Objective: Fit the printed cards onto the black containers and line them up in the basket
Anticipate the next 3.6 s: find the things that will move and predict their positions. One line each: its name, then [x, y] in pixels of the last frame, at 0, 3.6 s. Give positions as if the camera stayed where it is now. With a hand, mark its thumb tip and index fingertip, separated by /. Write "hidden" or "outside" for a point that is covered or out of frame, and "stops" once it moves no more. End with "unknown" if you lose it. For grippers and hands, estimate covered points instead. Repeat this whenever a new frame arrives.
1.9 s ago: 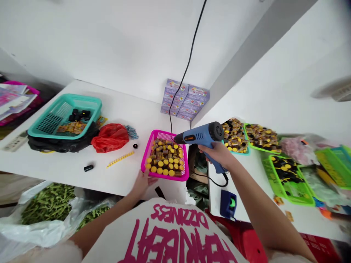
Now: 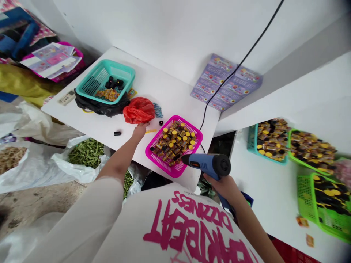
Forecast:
blue heat gun: [208, 164] [195, 114]
pink basket of labelled containers: [174, 145] [173, 154]
left hand: [150, 127]/[149, 124] [152, 152]/[151, 152]
right hand: [205, 174]/[209, 179] [190, 153]/[190, 151]

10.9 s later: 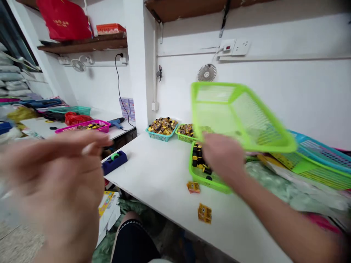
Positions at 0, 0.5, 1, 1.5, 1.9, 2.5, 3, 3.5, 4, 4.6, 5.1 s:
lime green plastic basket: [236, 117] [150, 160] [149, 154] stops
black container with yellow cap: hidden hidden hidden hidden hidden hidden hidden hidden hidden [227, 177] [227, 185]
yellow printed card sleeve: [205, 213] [205, 213] [205, 213] [205, 213] [205, 213] [205, 213] [205, 213] [205, 213] [200, 212] [198, 198] [201, 201]
right hand: [201, 142]/[202, 138] [132, 190]/[129, 177] [245, 218]/[261, 214] [238, 215]/[249, 213] [239, 215]/[250, 209] [221, 145]/[222, 142] [210, 159]/[207, 160] [203, 152]/[201, 148] [199, 165]/[194, 162] [222, 177]/[222, 171] [221, 184]/[223, 177]

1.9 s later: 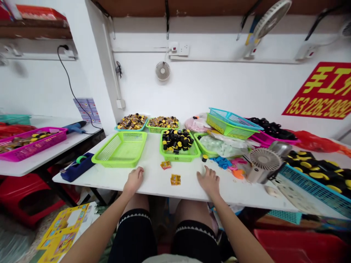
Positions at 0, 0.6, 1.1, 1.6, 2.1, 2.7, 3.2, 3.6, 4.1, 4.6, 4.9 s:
black container with yellow cap: hidden hidden hidden hidden hidden [187, 147] [187, 152] [186, 151] [186, 149] [182, 157] [179, 158]
yellow printed card sleeve: [175, 180] [175, 180] [175, 180] [175, 180] [173, 181] [169, 169] [172, 171] [174, 179] [178, 153] [177, 160] [175, 160]
left hand: [140, 171]/[143, 171] [142, 173]/[146, 175] [142, 173]/[144, 176] [165, 181]/[169, 180] [171, 188]/[177, 182] [165, 178]/[171, 177] [171, 172]/[173, 172] [169, 178]/[168, 181] [177, 154]/[178, 154] [177, 160]/[178, 163] [180, 164]/[179, 150]
right hand: [200, 172]/[206, 166] [183, 128]/[184, 125] [176, 140]/[175, 142] [169, 135]/[168, 133] [169, 147]/[165, 146] [184, 148]/[183, 144] [183, 153]/[184, 147] [185, 153]/[185, 148] [188, 151]/[187, 147] [184, 155]/[182, 154] [182, 161]/[180, 155]

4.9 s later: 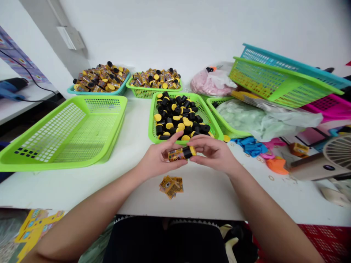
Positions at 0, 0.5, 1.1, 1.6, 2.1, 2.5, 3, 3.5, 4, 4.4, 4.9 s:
black container with yellow cap: [185, 153] [185, 157] [181, 155] [173, 162] [172, 164] [175, 159] [87, 141] [118, 156] [120, 160] [121, 163] [121, 163]
black container with yellow cap: hidden hidden hidden hidden hidden hidden hidden [174, 132] [201, 130] [186, 142] [200, 134]
yellow printed card sleeve: [176, 155] [183, 163] [180, 160] [172, 167] [172, 165] [171, 162] [88, 144] [118, 157] [120, 160] [121, 163] [121, 163]
yellow printed card sleeve: [169, 186] [169, 186] [169, 186] [169, 186] [169, 186] [169, 186] [169, 186] [169, 186] [169, 186] [165, 208] [184, 146]
left hand: [186, 164]/[185, 134] [186, 163]/[168, 125] [187, 161]/[163, 127] [187, 174]/[186, 138] [181, 171]/[185, 136] [185, 169]/[188, 140] [98, 142]/[97, 141] [121, 163]/[127, 159] [148, 165]/[154, 155] [160, 234]/[169, 215] [187, 152]/[185, 140]
right hand: [191, 160]/[187, 146] [190, 179]/[188, 158] [180, 164]/[181, 151] [172, 174]/[172, 163] [174, 177]/[171, 167] [178, 170]/[176, 163] [174, 134]/[175, 129] [169, 135]/[172, 129] [201, 136]/[203, 124] [191, 148]/[187, 140] [201, 141]/[202, 128]

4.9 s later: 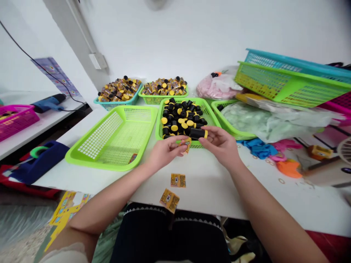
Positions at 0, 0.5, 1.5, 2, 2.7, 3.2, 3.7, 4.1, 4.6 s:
black container with yellow cap: [199, 134] [190, 146] [177, 152] [134, 145] [126, 155] [127, 157] stops
black container with yellow cap: hidden hidden hidden hidden [175, 130] [190, 146] [200, 140] [202, 148] [194, 151]
yellow printed card sleeve: [186, 145] [182, 153] [179, 157] [134, 148] [126, 157] stops
yellow printed card sleeve: [169, 200] [169, 200] [169, 200] [169, 200] [169, 200] [170, 207] [190, 155] [180, 150] [180, 149]
left hand: [188, 150]/[187, 139] [181, 153]/[175, 129] [185, 156]/[171, 128] [145, 152]/[144, 149] [131, 155]/[133, 149] [162, 213]/[173, 202] [188, 152]/[186, 154] [176, 143]/[177, 150] [175, 144]/[176, 152]
right hand: [199, 140]/[201, 129] [195, 154]/[191, 143] [180, 164]/[178, 148] [183, 133]/[181, 130] [174, 131]/[169, 128] [189, 151]/[191, 148] [204, 143]/[206, 136] [207, 149]/[204, 141] [198, 153]/[197, 144]

